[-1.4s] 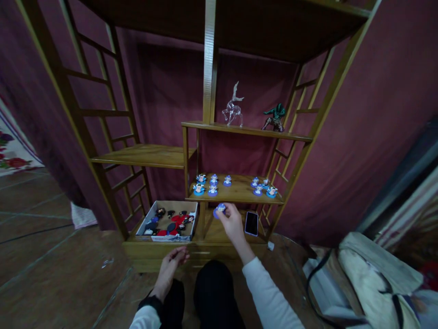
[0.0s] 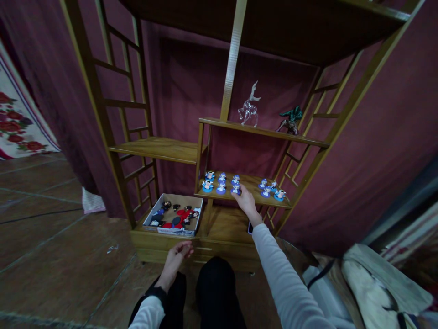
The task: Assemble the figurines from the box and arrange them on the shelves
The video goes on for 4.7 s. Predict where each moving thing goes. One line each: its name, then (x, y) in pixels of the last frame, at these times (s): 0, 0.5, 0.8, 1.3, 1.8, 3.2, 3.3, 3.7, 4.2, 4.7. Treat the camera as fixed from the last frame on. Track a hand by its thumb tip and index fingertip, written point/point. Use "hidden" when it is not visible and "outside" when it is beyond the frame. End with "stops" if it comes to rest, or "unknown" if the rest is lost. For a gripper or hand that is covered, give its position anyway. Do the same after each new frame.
left hand: (192, 246)/(192, 244) (192, 246)/(192, 244) (192, 245)/(192, 243) (192, 245)/(192, 244) (192, 245)/(192, 244) (167, 233)/(165, 229) (164, 226)/(160, 223) (145, 216)/(142, 212) (140, 213)/(138, 209) (141, 213)/(139, 209)
right hand: (234, 194)/(237, 185) (234, 194)/(238, 184) (235, 194)/(239, 183) (235, 194)/(240, 183) (235, 194)/(239, 183) (194, 234)/(187, 230) (192, 228)/(185, 223) (189, 214)/(185, 211) (193, 211)/(192, 212) (181, 203)/(179, 205)

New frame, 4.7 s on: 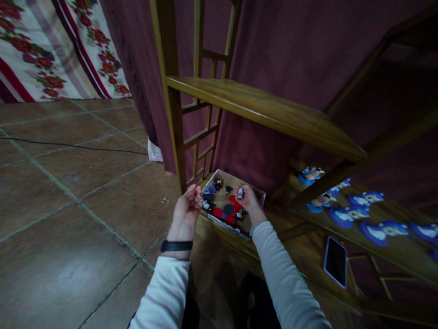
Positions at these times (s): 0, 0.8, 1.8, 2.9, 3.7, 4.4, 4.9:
small white and purple figurine: (240, 194) (218, 195) stops
round purple figurine base: hidden hidden hidden hidden (235, 207) (209, 193) (202, 190)
left hand: (196, 193)/(195, 186) (190, 192)/(188, 184) (193, 191)/(191, 184) (198, 191)/(197, 184) (212, 196)/(211, 190) (212, 196)/(209, 191) (202, 195)/(198, 189)
right hand: (240, 188)/(236, 190) (232, 204)/(227, 206) (232, 198)/(226, 196) (224, 216)/(222, 212) (238, 207)/(240, 206) (240, 220)/(239, 219) (223, 194)/(220, 192)

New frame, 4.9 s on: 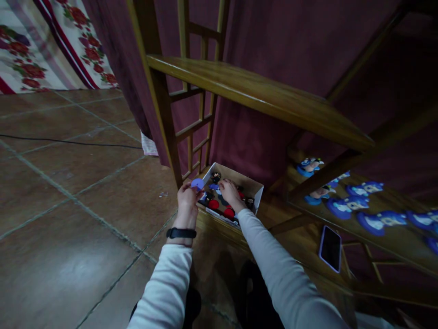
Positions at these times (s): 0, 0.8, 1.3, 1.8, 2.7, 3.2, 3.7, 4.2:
small white and purple figurine: (215, 187) (225, 189) (233, 190) (245, 196) (242, 195) (240, 195) (249, 205) (252, 247)
round purple figurine base: (198, 185) (200, 184) (215, 190) (236, 199) (237, 198) (236, 199) (244, 209) (251, 258)
left hand: (198, 189)/(194, 183) (200, 189)/(198, 184) (215, 192)/(214, 188) (236, 201)/(236, 198) (235, 199)/(234, 199) (234, 199)/(232, 199) (243, 204)/(240, 206) (246, 251)/(245, 251)
right hand: (220, 187)/(217, 186) (214, 187)/(210, 185) (236, 190)/(237, 185) (245, 199)/(247, 192) (241, 198)/(244, 190) (239, 199)/(242, 191) (248, 209)/(249, 199) (270, 265)/(265, 252)

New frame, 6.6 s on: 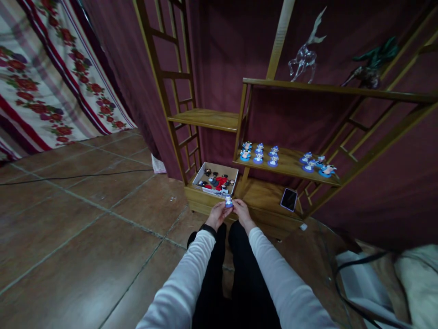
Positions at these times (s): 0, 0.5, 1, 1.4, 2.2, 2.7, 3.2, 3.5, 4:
left hand: (227, 202)/(227, 204) (228, 205)/(226, 203) (226, 203)/(227, 202) (230, 204)/(229, 203) (234, 208)/(231, 205) (231, 206)/(230, 203) (231, 207)/(232, 203) (233, 209)/(233, 204) (235, 210)/(234, 206)

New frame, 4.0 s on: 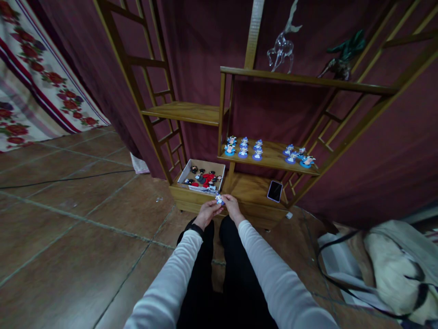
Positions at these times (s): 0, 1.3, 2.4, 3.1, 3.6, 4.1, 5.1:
left hand: (222, 206)/(221, 202) (217, 201)/(214, 199) (213, 199)/(212, 197) (215, 199)/(215, 198) (216, 199)/(213, 199) (217, 200)/(214, 200) (220, 201)/(217, 199)

